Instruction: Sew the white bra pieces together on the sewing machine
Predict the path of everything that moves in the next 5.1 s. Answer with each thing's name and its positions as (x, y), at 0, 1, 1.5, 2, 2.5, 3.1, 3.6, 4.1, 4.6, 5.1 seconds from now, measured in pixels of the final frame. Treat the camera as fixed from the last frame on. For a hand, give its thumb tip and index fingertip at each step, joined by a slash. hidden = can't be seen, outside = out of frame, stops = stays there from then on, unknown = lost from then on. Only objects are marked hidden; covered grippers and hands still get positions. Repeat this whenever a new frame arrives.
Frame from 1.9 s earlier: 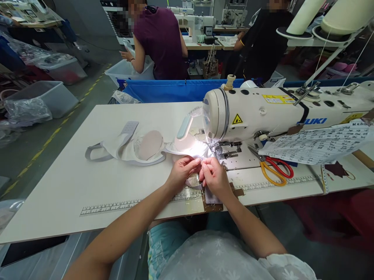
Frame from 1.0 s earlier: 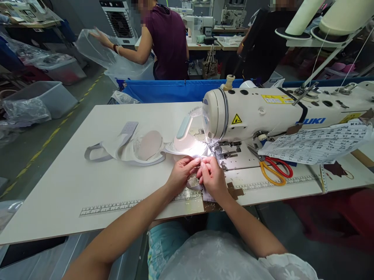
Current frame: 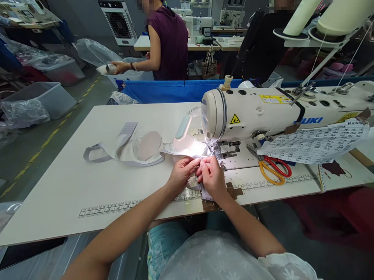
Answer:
left hand: (202, 159)/(201, 164) (200, 160)/(201, 164) (204, 165)/(203, 170) (204, 166)/(203, 171) (205, 167)/(203, 171) (205, 166)/(205, 168) (204, 165)/(201, 168) (203, 164)/(201, 167) (204, 163)/(201, 166) (201, 157)/(196, 166)
right hand: (201, 162)/(202, 165) (206, 161)/(205, 162) (208, 158)/(209, 162) (206, 160)/(207, 165) (208, 160)/(208, 165) (268, 164)/(271, 166) (286, 164)/(287, 166) (287, 164)/(289, 166) (224, 170)/(223, 165) (206, 163)/(204, 162)

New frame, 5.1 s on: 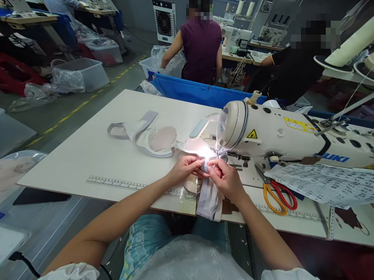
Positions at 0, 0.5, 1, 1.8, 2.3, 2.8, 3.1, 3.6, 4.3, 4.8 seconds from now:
right hand: (210, 168)/(209, 167) (213, 165)/(211, 169) (205, 168)/(207, 169) (204, 168)/(205, 169) (199, 171)/(205, 173) (202, 171)/(209, 174) (203, 169)/(208, 173) (207, 165)/(208, 171) (217, 166)/(213, 162) (213, 169)/(208, 166)

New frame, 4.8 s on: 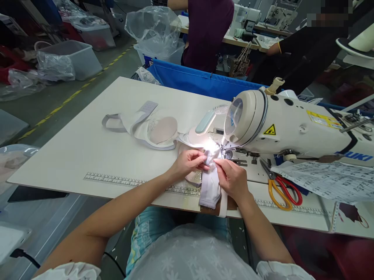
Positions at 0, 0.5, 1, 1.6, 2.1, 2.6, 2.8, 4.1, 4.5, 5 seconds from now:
right hand: (218, 165)/(213, 163) (217, 166)/(211, 162) (217, 167)/(210, 164) (217, 167)/(210, 164) (218, 165)/(213, 164) (208, 165)/(209, 170) (209, 165)/(212, 171) (212, 163)/(211, 166) (212, 163)/(212, 169) (218, 162)/(216, 166)

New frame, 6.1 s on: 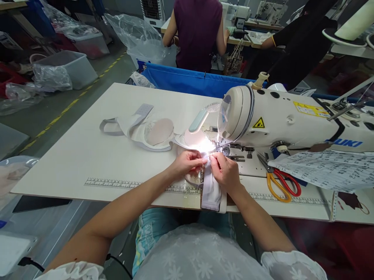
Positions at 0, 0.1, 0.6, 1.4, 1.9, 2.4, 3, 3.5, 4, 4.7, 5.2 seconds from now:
left hand: (209, 160)/(201, 165) (209, 158)/(200, 163) (206, 153)/(202, 159) (204, 151)/(196, 160) (201, 150)/(196, 160) (202, 150)/(198, 160) (202, 150)/(198, 160) (203, 151)/(199, 161) stops
right hand: (214, 158)/(210, 160) (215, 159)/(210, 156) (213, 163)/(207, 157) (204, 163)/(207, 169) (207, 161)/(206, 164) (209, 164)/(207, 164) stops

